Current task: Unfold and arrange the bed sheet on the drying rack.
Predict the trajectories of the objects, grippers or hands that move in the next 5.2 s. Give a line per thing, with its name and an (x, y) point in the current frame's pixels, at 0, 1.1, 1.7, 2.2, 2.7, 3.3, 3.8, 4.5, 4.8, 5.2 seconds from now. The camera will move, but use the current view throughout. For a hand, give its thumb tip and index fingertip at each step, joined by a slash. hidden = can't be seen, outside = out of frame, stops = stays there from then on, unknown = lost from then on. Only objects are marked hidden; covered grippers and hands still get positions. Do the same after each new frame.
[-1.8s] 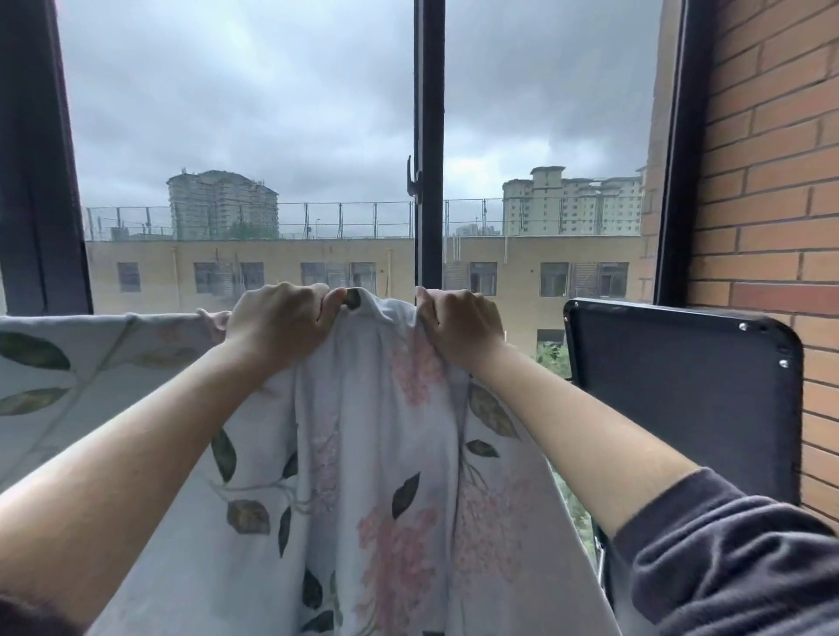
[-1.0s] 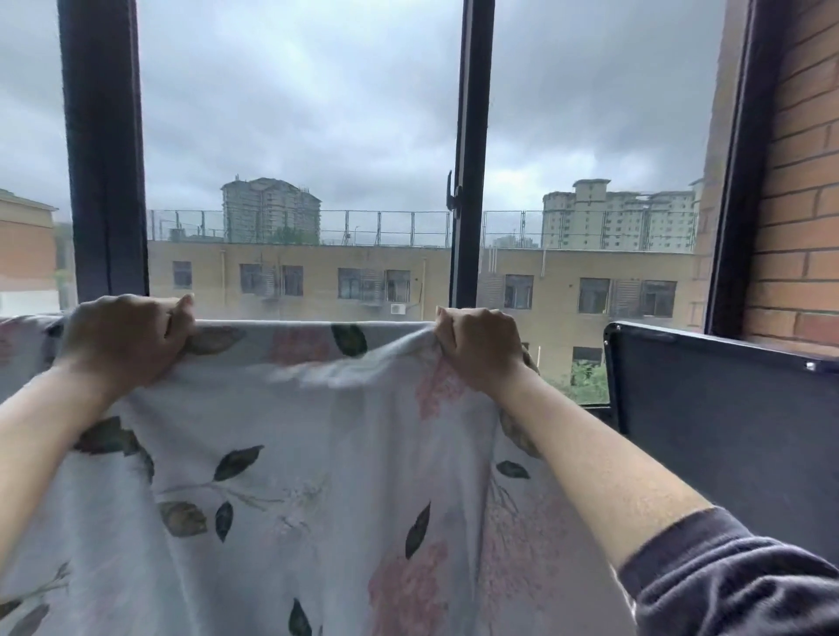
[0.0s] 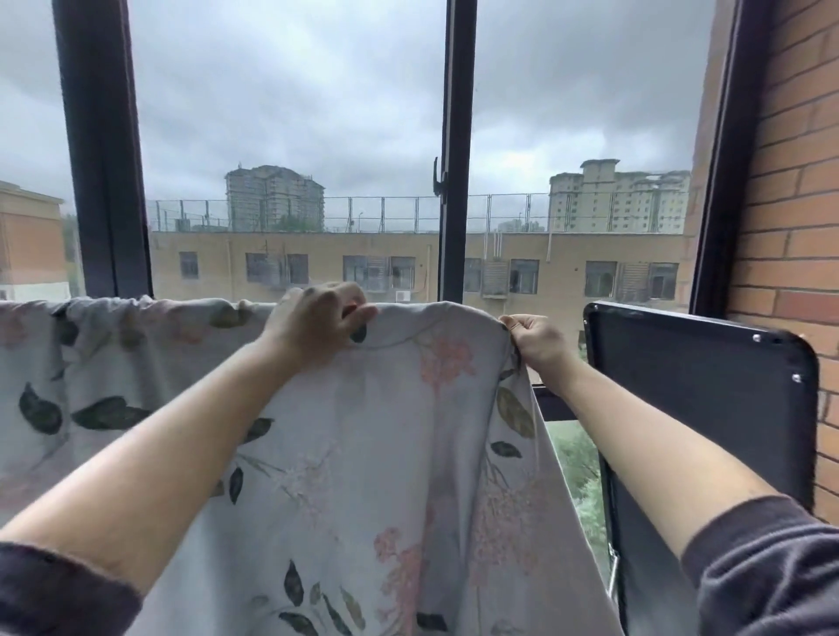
white floral bed sheet: (315, 466) (369, 441) (359, 464) (336, 455) (238, 458) (84, 475) outside outside outside outside
left hand: (371, 302)/(357, 311) (410, 277)/(398, 289) (423, 285)/(396, 302) (385, 285)/(364, 303) (191, 284)/(181, 307) outside outside outside outside outside
right hand: (501, 316)/(493, 336) (502, 370)/(492, 368) (539, 351)/(553, 378) (466, 295)/(460, 323) (439, 286)/(447, 313) (264, 287)/(291, 330) (13, 285)/(61, 325) outside/(19, 327) outside outside

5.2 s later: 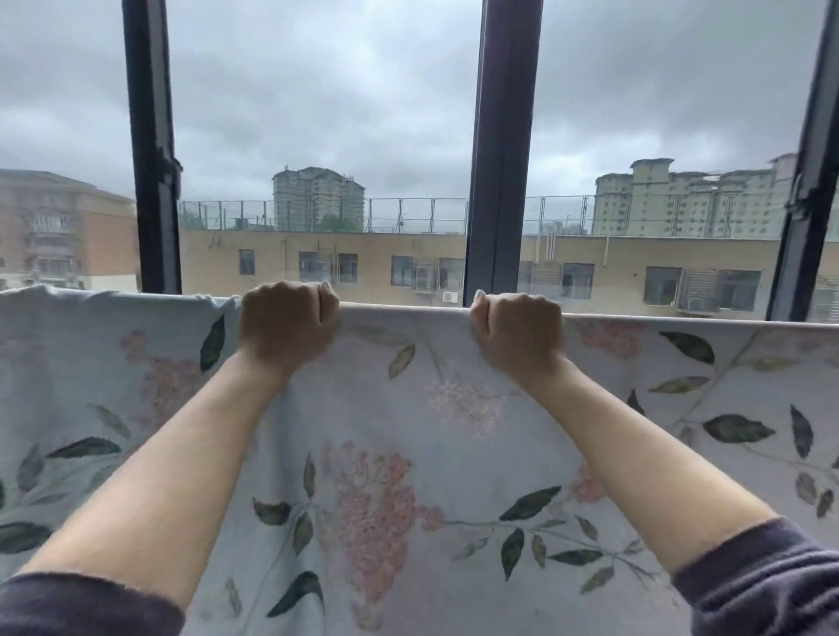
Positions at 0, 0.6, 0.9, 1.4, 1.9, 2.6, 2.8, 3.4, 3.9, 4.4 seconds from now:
white floral bed sheet: (419, 472) (310, 480) (285, 481) (266, 490) (181, 509) (189, 563) (173, 594) (98, 535) (117, 524) (216, 559)
left hand: (325, 287)/(305, 327) (180, 271)/(172, 304) (88, 273)/(82, 314) outside outside outside outside outside outside outside
right hand: (483, 294)/(499, 331) (289, 284)/(315, 323) (226, 278)/(252, 320) (222, 277)/(270, 314) (14, 274)/(70, 307) outside outside outside outside outside

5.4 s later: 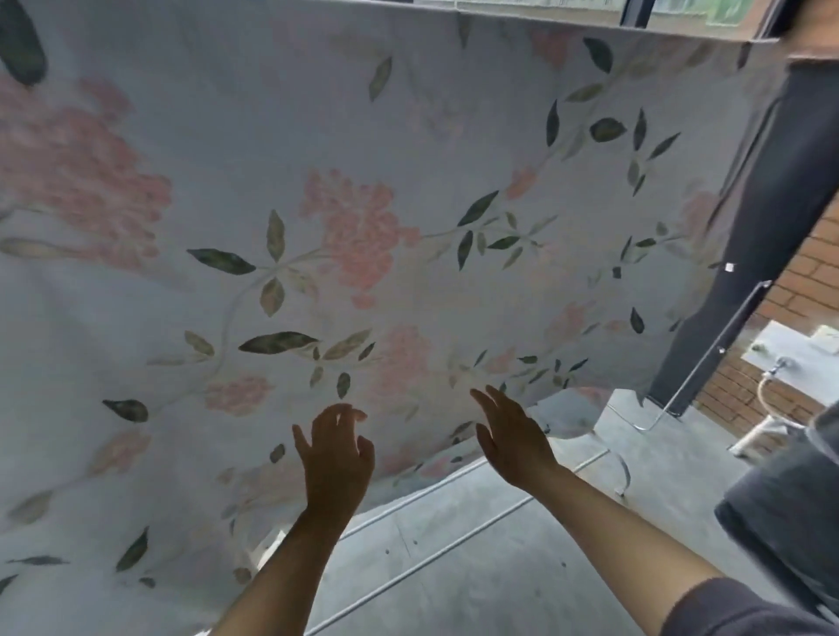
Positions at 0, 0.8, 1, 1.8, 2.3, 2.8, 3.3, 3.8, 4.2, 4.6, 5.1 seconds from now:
white floral bed sheet: (367, 262) (431, 325) (413, 355) (423, 366) (496, 321) (533, 327) (530, 346) (546, 304) (577, 276) (590, 232) (585, 200)
left hand: (357, 449)/(361, 425) (406, 468)/(405, 464) (399, 473)/(399, 467) (406, 487)/(413, 490) (525, 432)/(529, 438) (557, 389)/(556, 389) (540, 421)/(545, 426) (597, 376)/(601, 386) (665, 337)/(662, 345) (703, 277)/(700, 283) (732, 197)/(740, 185)
right hand: (478, 421)/(473, 386) (474, 437)/(477, 432) (464, 437)/(465, 432) (473, 454)/(475, 453) (584, 407)/(582, 409) (625, 383)/(624, 378) (602, 404)/(606, 407) (656, 373)/(663, 377) (695, 320)/(691, 323) (724, 284)/(715, 280) (712, 228)/(704, 225)

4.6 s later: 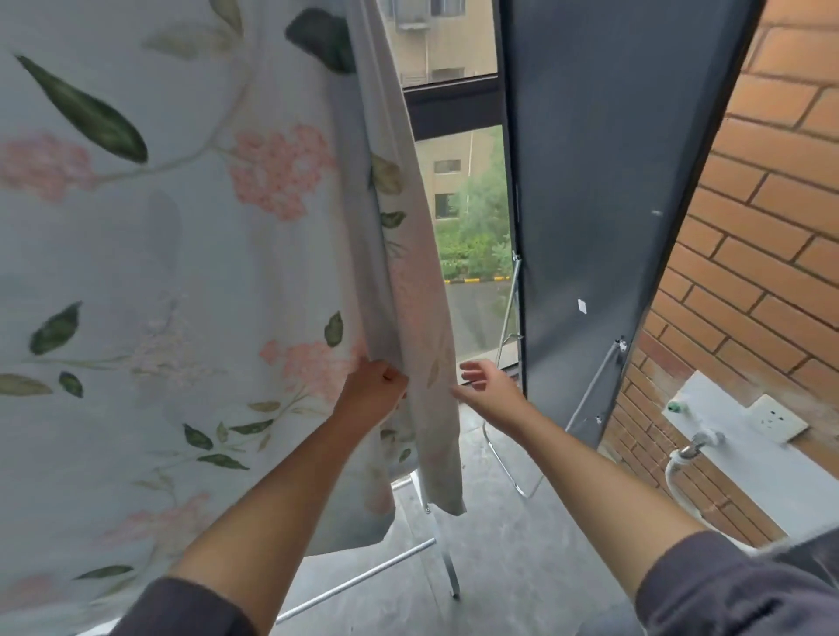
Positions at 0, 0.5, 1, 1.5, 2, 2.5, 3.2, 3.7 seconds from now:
white floral bed sheet: (210, 288) (178, 233) (211, 225) (226, 289) (232, 293) (257, 286) (219, 273) (190, 211)
left hand: (399, 378)/(400, 387) (362, 239)/(394, 209) (395, 172)/(413, 162) outside outside outside outside (422, 166)/(395, 172)
right hand: (448, 389)/(458, 369) (398, 287)/(409, 274) (540, 191)/(529, 204) (443, 158)/(430, 183) (451, 152)/(456, 177) (462, 264)/(471, 289) (429, 311)/(424, 310) (479, 321)/(484, 321)

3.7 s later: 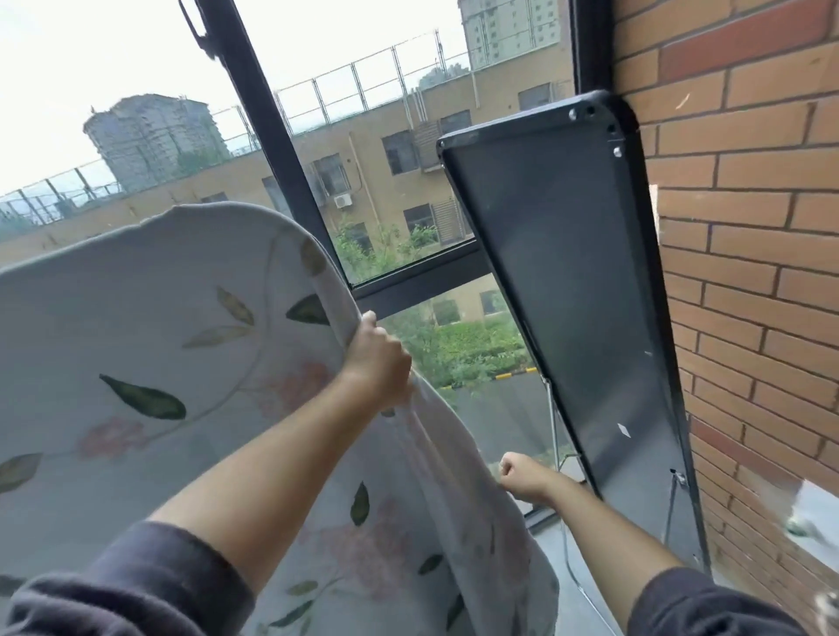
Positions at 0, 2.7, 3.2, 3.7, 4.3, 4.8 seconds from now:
white floral bed sheet: (236, 413) (472, 405) (476, 390) (479, 375) (389, 446) (228, 480)
right hand: (502, 479)/(507, 479) outside unknown

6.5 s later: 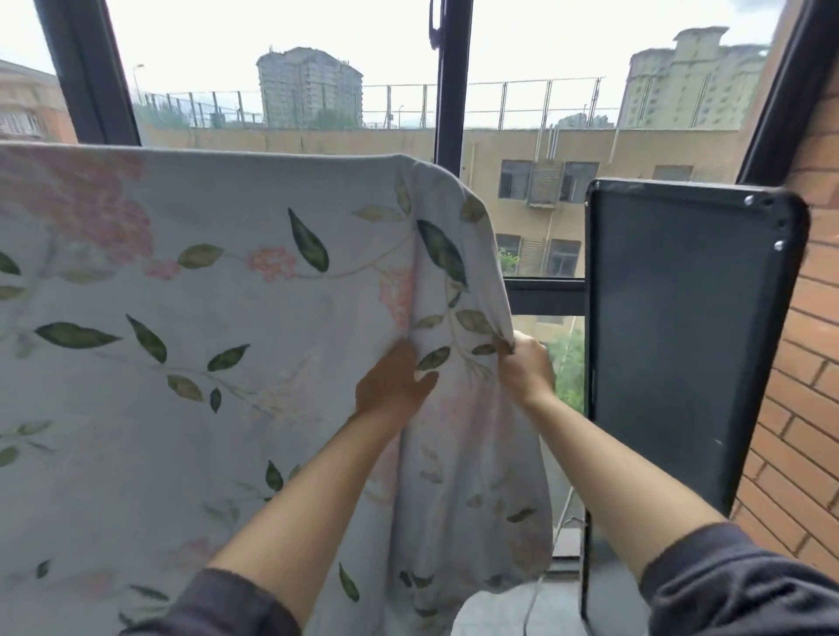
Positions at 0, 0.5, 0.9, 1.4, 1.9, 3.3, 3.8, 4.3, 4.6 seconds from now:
white floral bed sheet: (249, 380) (278, 366) (256, 368) (253, 370) (274, 372) (345, 391) (312, 387) (257, 376) (257, 376)
left hand: (431, 368)/(414, 356) (425, 329)/(421, 337) (428, 358)/(416, 362) (454, 391)/(438, 393) (440, 398)/(435, 398) (464, 501)/(450, 497) (449, 505)/(449, 495) (294, 589)/(303, 565) outside
right hand: (503, 344)/(493, 347) (560, 275)/(547, 271) (503, 320)/(491, 314) (464, 439)/(474, 439) (561, 398)/(549, 400) (576, 438)/(579, 448) (504, 499)/(521, 477) (381, 556)/(386, 518) (138, 609)/(119, 589)

